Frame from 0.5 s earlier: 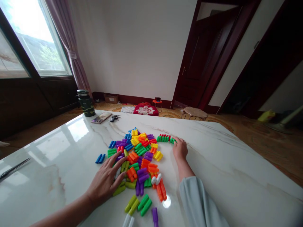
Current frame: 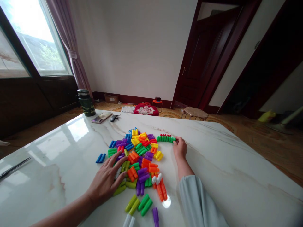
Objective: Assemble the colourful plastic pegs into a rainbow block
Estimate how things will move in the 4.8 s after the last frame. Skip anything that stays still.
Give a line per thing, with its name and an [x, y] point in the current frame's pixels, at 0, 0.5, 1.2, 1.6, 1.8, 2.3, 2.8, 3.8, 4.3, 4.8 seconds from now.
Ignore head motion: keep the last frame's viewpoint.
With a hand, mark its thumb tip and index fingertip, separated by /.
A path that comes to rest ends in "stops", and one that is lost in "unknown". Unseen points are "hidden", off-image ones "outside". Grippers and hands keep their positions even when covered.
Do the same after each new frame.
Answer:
purple double peg: [149, 156] [149, 156] [148, 156] [148, 154] [150, 148] [135, 160] stops
green double peg: hidden [142, 151] [142, 151] [142, 151] [142, 151] [141, 150] [140, 152] [165, 142] [159, 142] [159, 139]
right hand: [176, 142]/[174, 138] [177, 141]/[178, 138] [154, 156]/[146, 152] [150, 158]/[146, 149] [146, 150]/[148, 148] [146, 152]/[138, 148] [144, 154]/[135, 150] [164, 143]/[162, 140] [162, 145]/[160, 146] [159, 146]/[157, 143]

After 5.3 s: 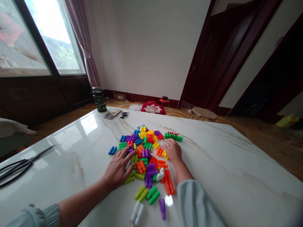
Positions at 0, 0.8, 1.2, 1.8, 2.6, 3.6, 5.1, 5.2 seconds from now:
green double peg: [149, 146] [148, 146] [146, 147] [148, 149] [174, 144] [175, 139] hidden [172, 138]
right hand: [164, 144]/[164, 140] [151, 149]/[145, 143] [149, 150]/[141, 145] [148, 151]/[144, 144] [178, 141]/[176, 139] [176, 145]/[174, 144] [162, 141]/[158, 139] [155, 141]/[148, 138]

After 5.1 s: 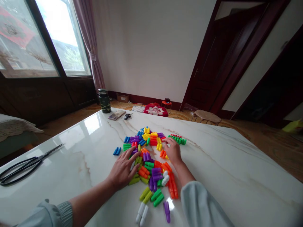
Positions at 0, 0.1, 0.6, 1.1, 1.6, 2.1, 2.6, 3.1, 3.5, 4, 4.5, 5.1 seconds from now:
green double peg: [148, 141] [148, 141] [163, 136] [186, 144] [181, 142] [181, 142] [181, 142] [181, 142] [181, 142] [181, 142] [181, 142] hidden
green double peg: [150, 165] [150, 165] [150, 165] [150, 165] [150, 165] [150, 165] [150, 165] [150, 165] [150, 165] [149, 165] [163, 148] [170, 143]
left hand: [138, 165]/[141, 153] [138, 165]/[141, 153] [138, 164]/[141, 153] [138, 164]/[141, 153] [138, 164]/[141, 153] [138, 164]/[141, 153] [138, 163]/[141, 153] [138, 154]/[140, 147] [156, 139]/[159, 142] [146, 136]/[154, 139] [142, 136]/[152, 139] [146, 137]/[155, 142]
right hand: [166, 143]/[161, 141] [159, 143]/[151, 140] [164, 138]/[164, 136] [185, 147]/[186, 144] [186, 147]/[183, 145] [184, 148]/[182, 147] [178, 168]/[176, 167] [178, 166]/[176, 166] [176, 164]/[175, 165] [152, 167]/[152, 160] [165, 150]/[164, 147] [173, 143]/[174, 144]

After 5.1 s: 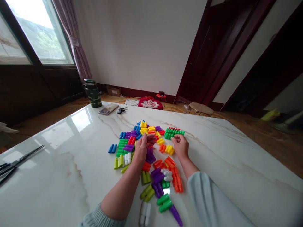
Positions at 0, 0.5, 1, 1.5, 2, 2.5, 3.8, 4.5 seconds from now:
green double peg: [121, 148] [121, 148] [121, 148] [124, 150] [125, 150] [131, 152] [156, 151] [158, 146]
green double peg: [123, 142] [123, 142] [123, 142] [124, 144] [125, 145] [131, 148] [153, 143] [157, 141]
left hand: [145, 132]/[154, 137] [146, 132]/[155, 137] [152, 134]/[157, 136] [121, 155]/[131, 144] [123, 158]/[131, 144] [129, 159]/[136, 147] [146, 143]/[146, 142] [159, 154]/[162, 145]
right hand: [172, 137]/[173, 137] [170, 138]/[167, 140] [175, 150]/[168, 146] stops

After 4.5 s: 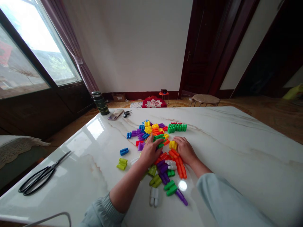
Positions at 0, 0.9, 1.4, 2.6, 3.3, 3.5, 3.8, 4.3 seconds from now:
green double peg: [161, 144] [163, 135] [183, 139] [177, 130] stops
green double peg: [160, 137] [156, 135] [148, 133] [151, 134] [151, 134] [152, 134] [152, 133] [156, 135]
left hand: [163, 147]/[164, 140] [158, 135]/[158, 139] [150, 133]/[153, 135] [153, 135]/[155, 136] [154, 135]/[156, 136] [154, 135]/[156, 136] [154, 135]/[156, 138] [160, 137]/[160, 139]
right hand: [180, 144]/[171, 140] [167, 138]/[167, 135] [186, 139]/[184, 136] [180, 136]/[180, 133] [178, 137]/[178, 133] [178, 137]/[178, 133] [179, 136]/[178, 135] [176, 135]/[173, 133]

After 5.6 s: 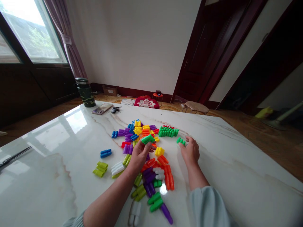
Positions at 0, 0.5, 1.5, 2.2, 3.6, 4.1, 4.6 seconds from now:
green double peg: [181, 141] [179, 137] [176, 136] stops
green double peg: [148, 139] [148, 139] [149, 140] [149, 141] [163, 137] stops
left hand: [152, 142]/[152, 142] [151, 142]/[152, 141] [152, 143]/[153, 143] [154, 143]/[155, 144] [147, 140]/[149, 137] [147, 141]/[149, 137] [141, 141]/[143, 140]
right hand: [182, 144]/[184, 138] [182, 140]/[182, 139] [177, 143]/[177, 138] [166, 140]/[164, 137] [166, 145]/[161, 141] [166, 145]/[160, 139] [168, 145]/[160, 142]

